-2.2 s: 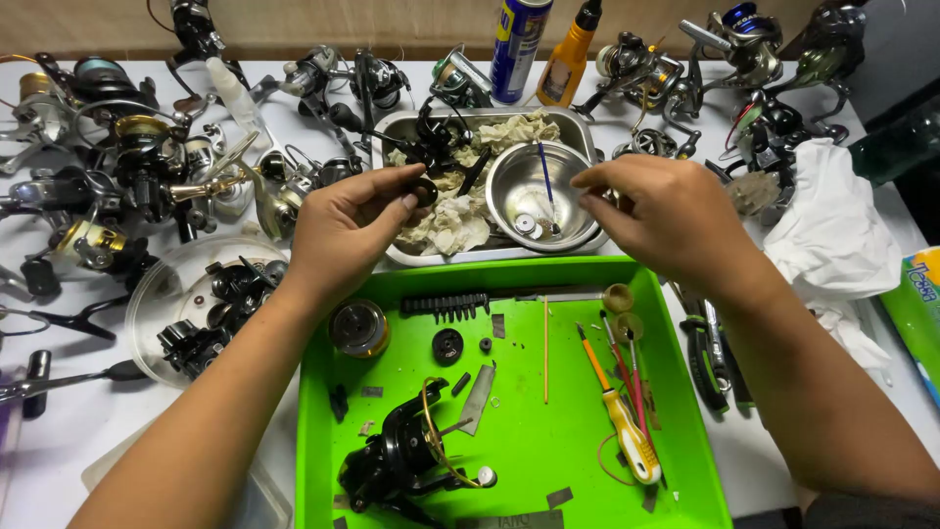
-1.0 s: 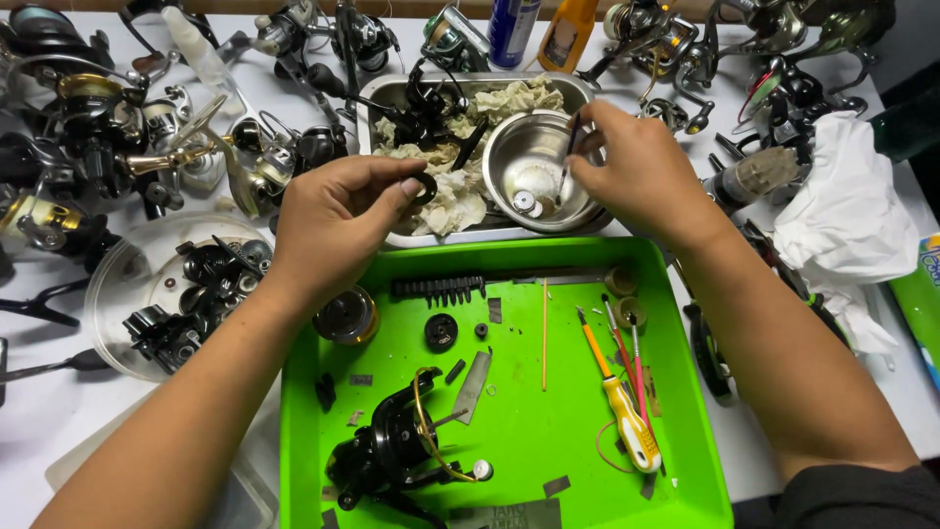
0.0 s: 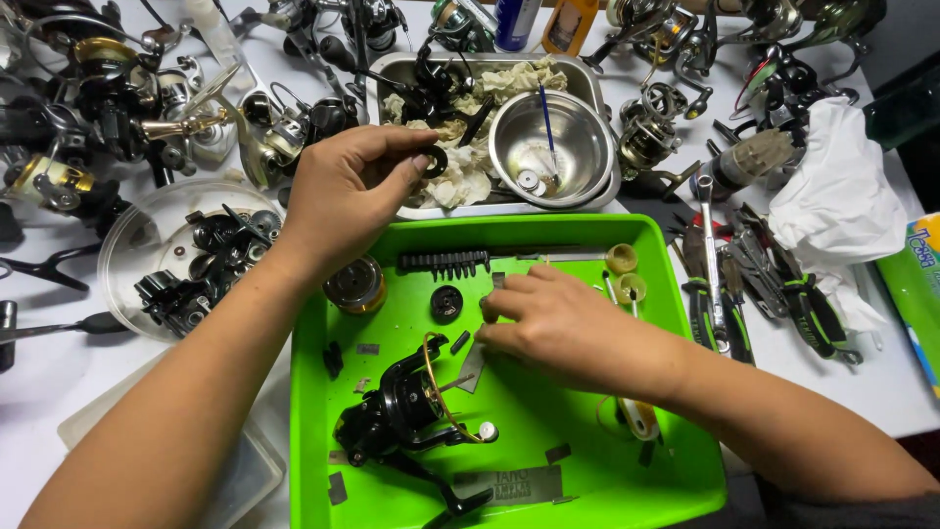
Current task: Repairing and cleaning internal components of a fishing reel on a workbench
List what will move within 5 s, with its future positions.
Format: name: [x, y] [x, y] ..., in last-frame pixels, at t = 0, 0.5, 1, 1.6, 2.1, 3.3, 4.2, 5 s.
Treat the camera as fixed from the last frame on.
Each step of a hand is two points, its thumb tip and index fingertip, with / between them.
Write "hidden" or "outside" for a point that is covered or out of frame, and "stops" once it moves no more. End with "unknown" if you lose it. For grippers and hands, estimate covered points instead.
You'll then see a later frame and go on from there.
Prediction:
dark round metal washer: [432, 162] [432, 160] [441, 154] [463, 176] [460, 175] [473, 185] [482, 198] [484, 195]
long gray sandpaper strip: [472, 367] [466, 374] [502, 243] [477, 192] [474, 196] [457, 197] stops
left hand: [418, 154]/[431, 129] [416, 164]/[433, 130] [427, 165]/[438, 127] [454, 177]/[460, 152] [480, 194]/[479, 158] [460, 181]/[463, 170] [469, 182]/[477, 190] [463, 179]/[473, 187]
right hand: [492, 337]/[496, 337] [468, 356]/[480, 359] [506, 246]/[497, 238] [485, 181]/[490, 166] [487, 176]/[484, 152] [486, 184]/[475, 174] [484, 198]/[488, 221] [486, 198]/[495, 223]

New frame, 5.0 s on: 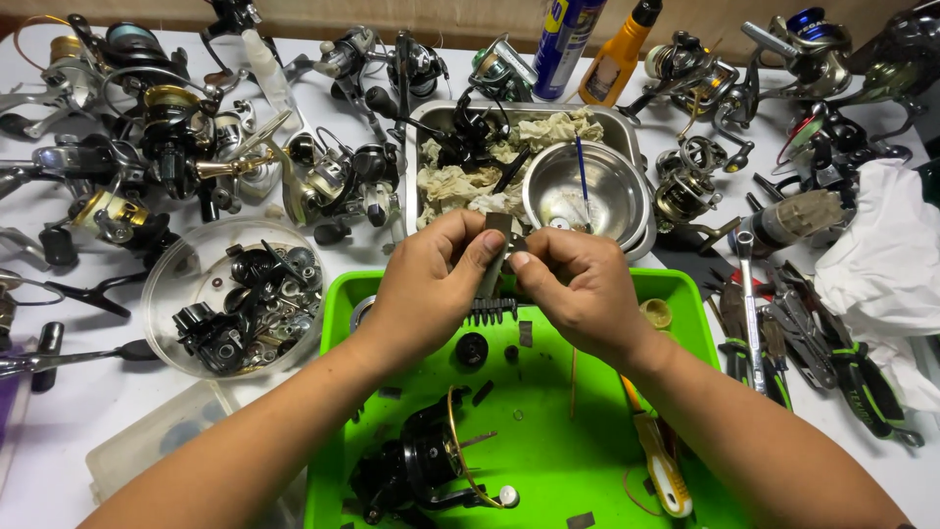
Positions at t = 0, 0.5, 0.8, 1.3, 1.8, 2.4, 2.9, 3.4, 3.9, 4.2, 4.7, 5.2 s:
dark round metal washer: [514, 251] [516, 255] [516, 255] [520, 262] [528, 261] [522, 263] [519, 267] [521, 263] [520, 246] [532, 237] [532, 234] [524, 252]
long gray sandpaper strip: [493, 250] [500, 250] [499, 252] [506, 251] [516, 250] [508, 253] [508, 250] [510, 252] [459, 219] [478, 220] [495, 224] [506, 237]
left hand: [494, 235]/[504, 242] [497, 240]/[513, 248] [497, 240]/[513, 250] [499, 244]/[515, 254] [507, 246]/[519, 245] [501, 246]/[514, 257] [503, 244]/[515, 258] [507, 249]/[514, 251] [446, 202]/[473, 204] [472, 219]/[490, 186] [486, 230]/[489, 218] [508, 245]/[520, 231]
right hand: [517, 254]/[524, 279] [509, 257]/[529, 295] [515, 257]/[523, 300] [518, 262]/[528, 305] [534, 251]/[543, 297] [522, 261]/[538, 305] [519, 261]/[533, 307] [527, 254]/[534, 300] [532, 249]/[531, 291] [544, 242]/[535, 281] [543, 237]/[534, 276] [526, 252]/[535, 298]

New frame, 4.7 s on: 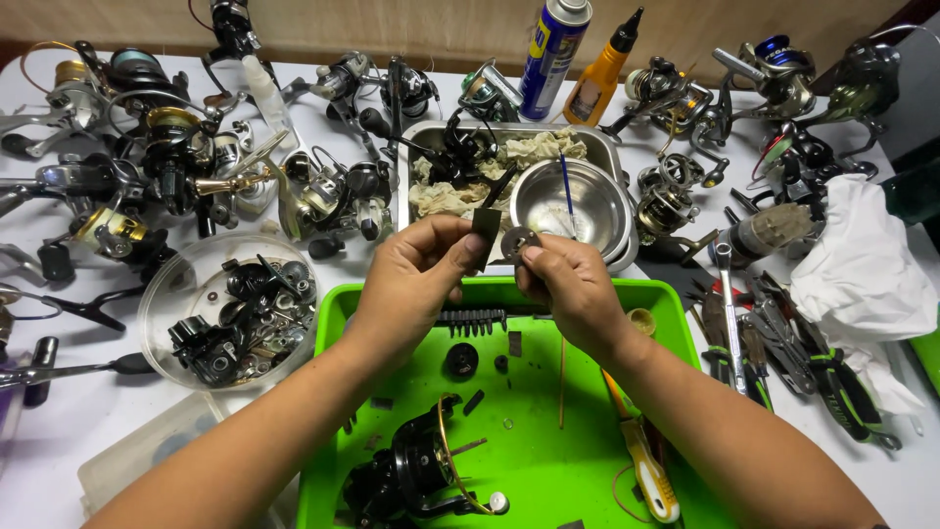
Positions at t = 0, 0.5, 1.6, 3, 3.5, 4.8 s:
dark round metal washer: [519, 245] [511, 263] [504, 276] hidden [499, 264] [502, 262]
long gray sandpaper strip: [483, 237] [493, 249] [501, 239] [507, 235] [496, 228] [493, 227]
left hand: [475, 242]/[478, 231] [496, 256]/[507, 243] [489, 254]/[501, 265] [495, 254]/[500, 252] [484, 249]/[496, 251] [487, 254]/[499, 251]
right hand: [529, 249]/[522, 286] [513, 262]/[522, 306] [503, 274]/[521, 317] [503, 265]/[521, 302] [504, 260]/[513, 296] [510, 259]/[506, 293]

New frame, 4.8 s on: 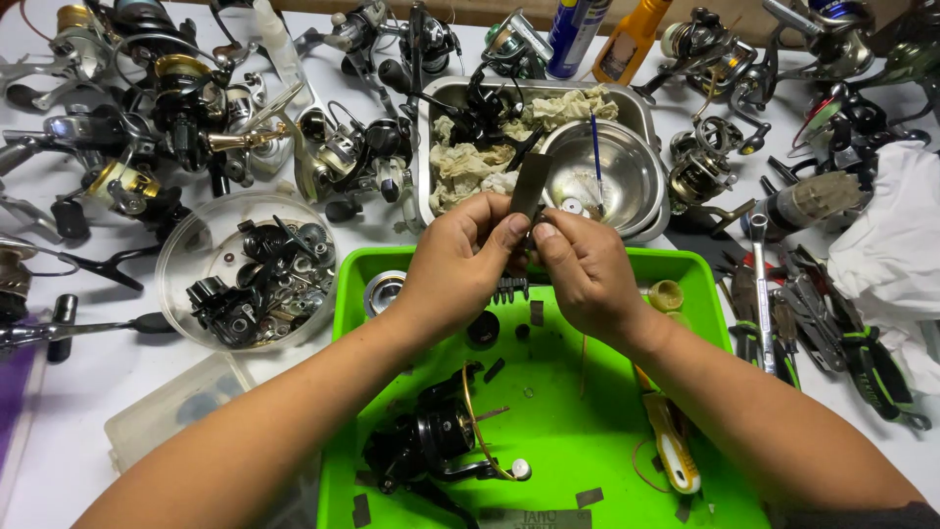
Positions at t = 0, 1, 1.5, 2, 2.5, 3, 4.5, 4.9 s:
dark round metal washer: [535, 228] [536, 231] [529, 233] [531, 233] [536, 235] [540, 220] [532, 193] [532, 218]
long gray sandpaper strip: [527, 190] [535, 192] [523, 189] [523, 191] [535, 195] [470, 139] [498, 180] [495, 169]
left hand: [520, 218]/[533, 215] [526, 223]/[535, 225] [523, 222]/[532, 226] [520, 223]/[533, 223] [523, 227]/[531, 230] [478, 175]/[482, 189] [506, 201]/[508, 203] [501, 196]/[499, 192]
right hand: [544, 224]/[537, 261] [546, 227]/[542, 262] [534, 230]/[533, 267] [540, 226]/[541, 263] [536, 232]/[537, 273] [552, 210]/[554, 249] [542, 202]/[534, 212] [550, 209]/[540, 228]

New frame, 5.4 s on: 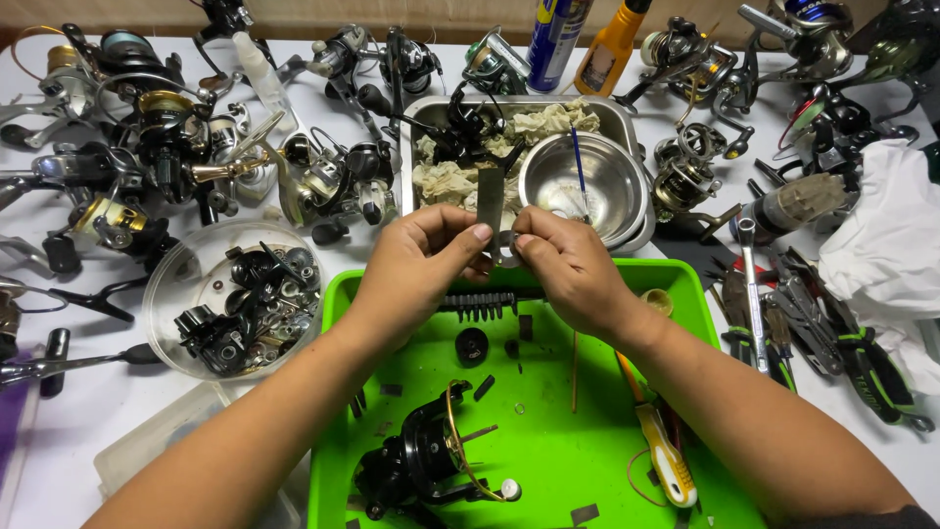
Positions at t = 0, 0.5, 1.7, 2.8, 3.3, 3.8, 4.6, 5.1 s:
dark round metal washer: [507, 248] [500, 248] [501, 242] [510, 247] [512, 252] [517, 241] [524, 224] [522, 229]
long gray sandpaper strip: [489, 207] [494, 218] [499, 208] [508, 217] [521, 220] [516, 214] [504, 262] [488, 263]
left hand: [488, 229]/[489, 225] [483, 234]/[499, 228] [484, 230]/[496, 226] [495, 240]/[512, 240] [496, 241]/[512, 235] [499, 237]/[513, 240] [484, 222]/[495, 212] [486, 225]/[495, 209]
right hand: [519, 234]/[514, 254] [505, 247]/[519, 272] [508, 242]/[517, 267] [513, 245]/[534, 281] [519, 244]/[543, 282] [515, 242]/[539, 276] [541, 223]/[542, 256] [535, 228]/[536, 259]

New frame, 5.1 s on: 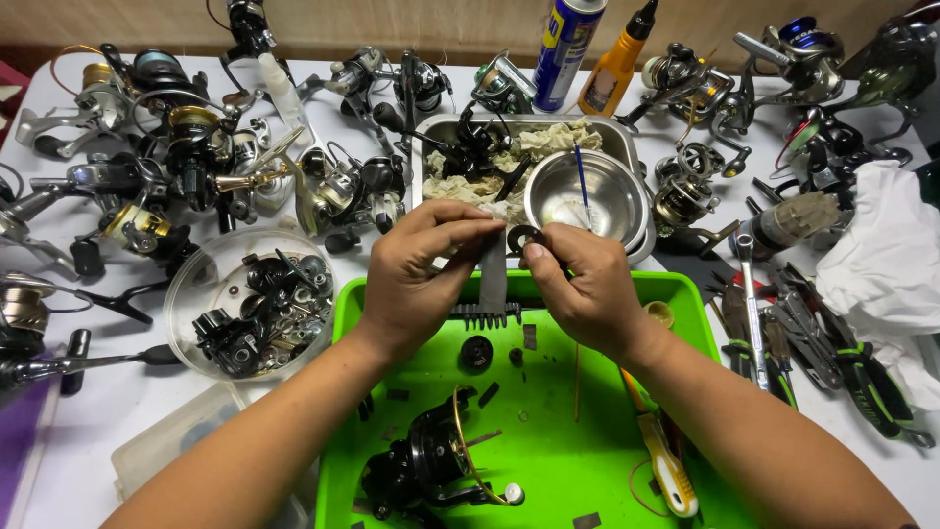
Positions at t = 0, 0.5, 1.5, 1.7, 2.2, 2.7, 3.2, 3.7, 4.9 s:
dark round metal washer: [526, 241] [523, 244] hidden hidden [511, 257] [513, 261] hidden hidden [520, 264]
long gray sandpaper strip: [493, 272] [495, 273] [522, 237] [516, 244] [503, 234] stops
left hand: [491, 236]/[501, 220] [492, 239]/[502, 222] [505, 257]/[508, 232] [508, 257]/[510, 235] [499, 249]/[506, 242] [497, 248]/[511, 241] [506, 249]/[515, 244] [505, 251]/[512, 245] [510, 250]/[518, 259]
right hand: [538, 240]/[539, 270] [535, 244]/[538, 275] [521, 248]/[516, 260] [519, 257]/[523, 279] [525, 250]/[529, 279] [519, 256]/[537, 289] [518, 251]/[537, 286] [524, 255]/[528, 284] [525, 261]/[536, 297]

